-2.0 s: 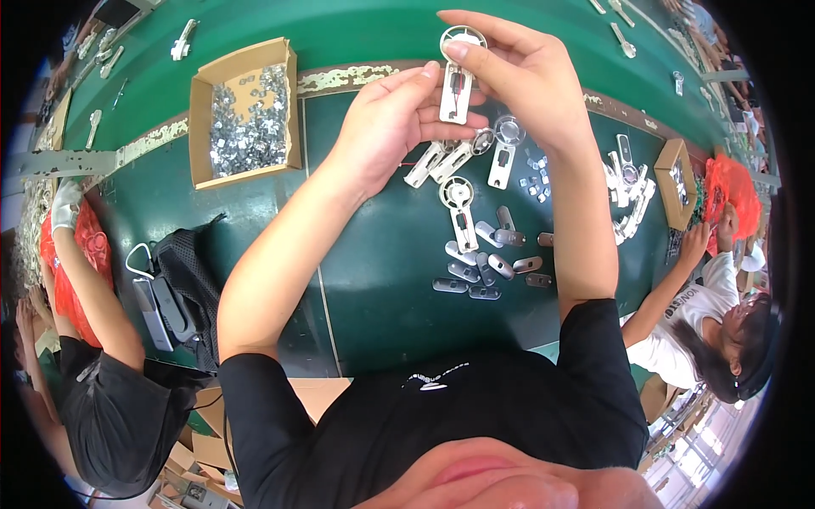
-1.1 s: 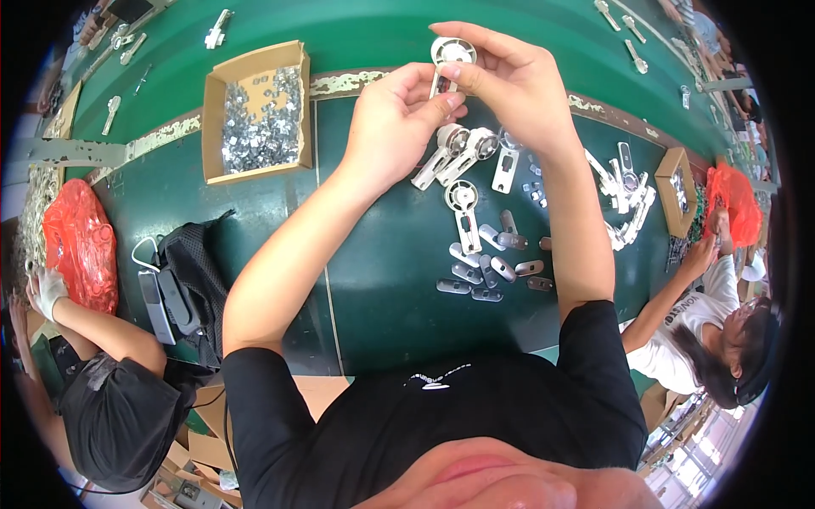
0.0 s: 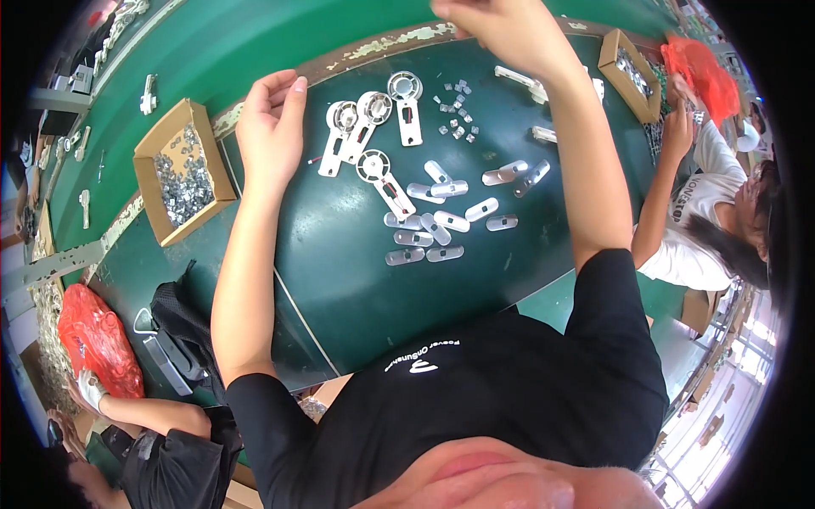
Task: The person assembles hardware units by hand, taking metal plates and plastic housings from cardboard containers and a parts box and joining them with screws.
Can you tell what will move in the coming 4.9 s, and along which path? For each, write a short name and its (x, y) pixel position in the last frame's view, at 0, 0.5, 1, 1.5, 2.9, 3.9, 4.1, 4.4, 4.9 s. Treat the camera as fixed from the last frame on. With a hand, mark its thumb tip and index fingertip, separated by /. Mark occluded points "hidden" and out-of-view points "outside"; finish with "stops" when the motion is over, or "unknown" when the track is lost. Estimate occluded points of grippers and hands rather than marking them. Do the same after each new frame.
white plastic fan housing: (149, 93) (149, 93) (149, 93) (149, 93) (149, 93) (281, 38) (271, 68) (274, 78) (275, 92)
gray oval plate: hidden hidden hidden hidden (305, 64) (286, 80) (283, 84) (283, 81) (288, 87)
left hand: (300, 83)/(291, 76) (306, 86)/(298, 82) (400, 152)/(402, 131) (447, 203)/(452, 190) (316, 72)/(317, 75) (247, 70)/(295, 64) (242, 72)/(294, 63) (245, 69)/(294, 59) (241, 67)/(290, 56)
right hand: (447, 16)/(445, 11) (454, 83)/(455, 79) (478, 94)/(475, 81) (484, 104)/(489, 100) outside outside (269, 38)/(261, 23) (258, 49)/(246, 32) (255, 61)/(240, 46)

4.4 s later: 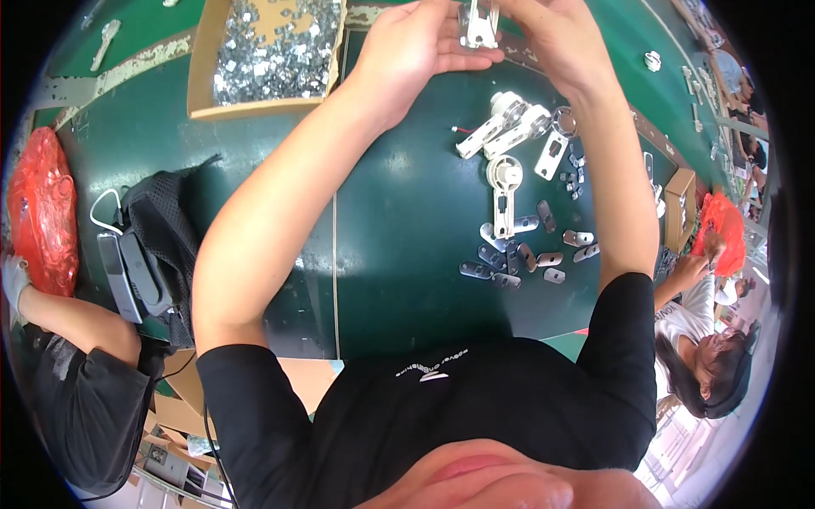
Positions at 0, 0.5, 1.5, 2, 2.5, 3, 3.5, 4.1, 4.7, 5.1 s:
white plastic fan housing: (480, 20) (455, 41) (458, 36) (498, 57) hidden hidden hidden hidden hidden hidden
gray oval plate: (546, 216) (546, 216) (546, 216) (546, 216) (546, 216) (546, 216) (556, 217) (509, 47) (497, 46) hidden
left hand: outside/(489, 15) outside/(491, 10) (486, 34)/(488, 22) (499, 53)/(500, 36) (493, 39)/outside (501, 54)/(480, 26) (547, 172)/(564, 158) (496, 55)/(502, 44) (488, 46)/(495, 36) (496, 60)/(508, 54)
right hand: outside outside (474, 1)/outside (499, 21)/outside outside (572, 198)/(580, 187) (561, 223)/(568, 222) (580, 158)/(582, 150) (564, 95)/(571, 90) (521, 55)/(522, 45)

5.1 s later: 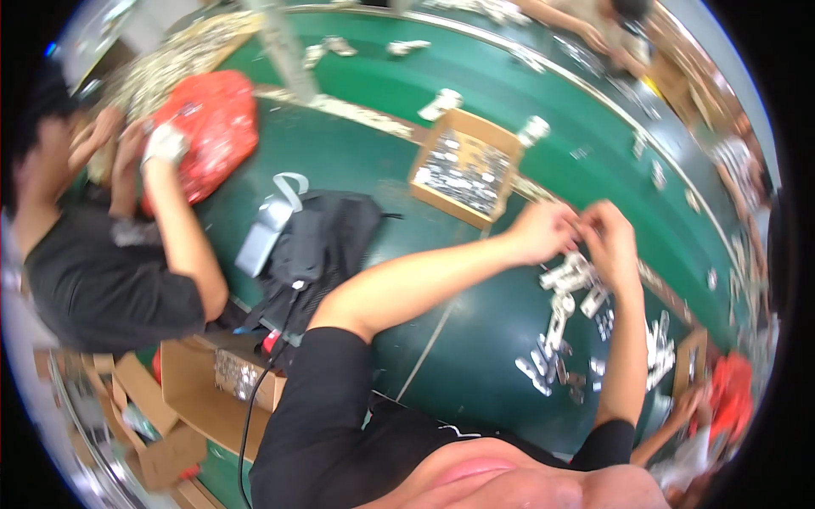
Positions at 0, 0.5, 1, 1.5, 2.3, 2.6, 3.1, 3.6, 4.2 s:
white plastic fan housing: (534, 130) (534, 130) (534, 130) (590, 156) (587, 217) (580, 211) (580, 208) (592, 213) hidden
gray oval plate: hidden hidden hidden (570, 215) (569, 237) (564, 230) hidden hidden hidden
left hand: (567, 228)/(575, 226) (576, 233)/(572, 230) (567, 223)/(570, 218) (572, 225)/(573, 218) (567, 190)/(574, 220) (572, 205)/(575, 212) (568, 227)/(568, 221) (564, 230)/(567, 209) (565, 216)/(559, 182)
right hand: (582, 226)/(585, 220) (595, 166)/(590, 152) (551, 127)/(556, 112) (597, 152)/(598, 138) (587, 212)/(587, 187) (582, 205)/(580, 183) (577, 209)/(576, 189) (590, 211)/(594, 190) (623, 200)/(639, 191)

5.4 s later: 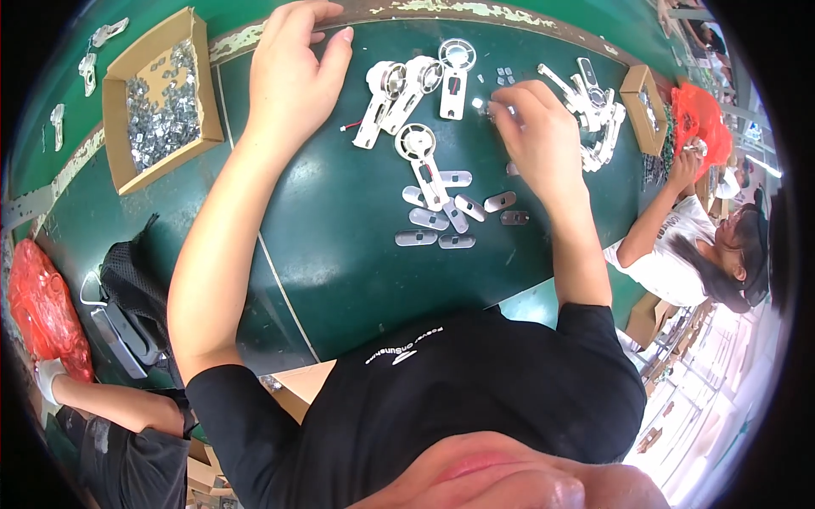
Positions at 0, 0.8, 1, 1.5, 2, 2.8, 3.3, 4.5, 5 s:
gray oval plate: (470, 207) (472, 167) (472, 155) (472, 122) (449, 115) (329, 16) (329, 14) (328, 23) (336, 21)
left hand: (351, 32)/(341, 7) (458, 197)/(477, 186) (448, 213)/(469, 208) (454, 120)/(469, 108) (440, 125)/(443, 93) (329, 2)/(333, 7) outside/(347, 2) (355, 11)/(350, 11) (367, 33)/(357, 11)
right hand: (500, 105)/(504, 101) (525, 93)/(529, 99) (525, 95)/(527, 99) (498, 135)/(503, 124) (463, 117)/(465, 105) outside outside outside outside

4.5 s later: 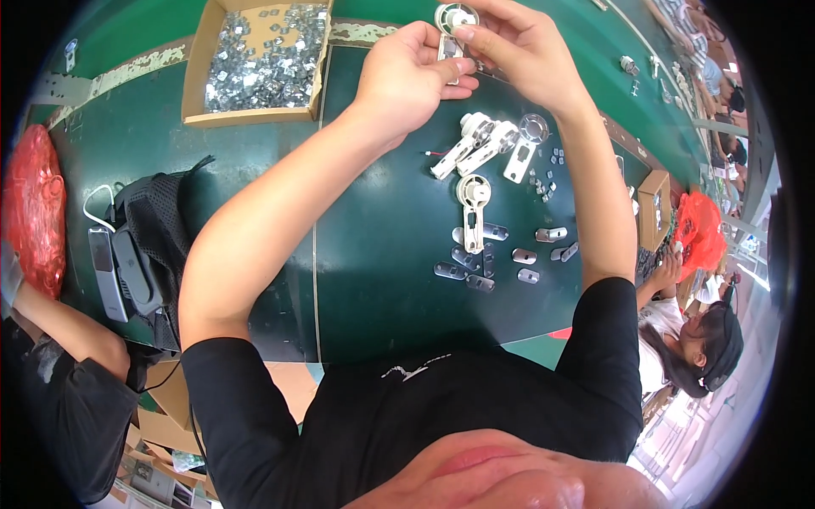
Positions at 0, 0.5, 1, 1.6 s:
white plastic fan housing: (452, 36) (476, 54) hidden hidden
left hand: (468, 58)/(461, 54) (466, 79)/(464, 56) (459, 49)/(431, 18) (471, 69)/(463, 42)
right hand: (461, 30)/(441, 3) (496, 59)/(485, 17) (566, 76)/(580, 55) (536, 170)/(539, 167)

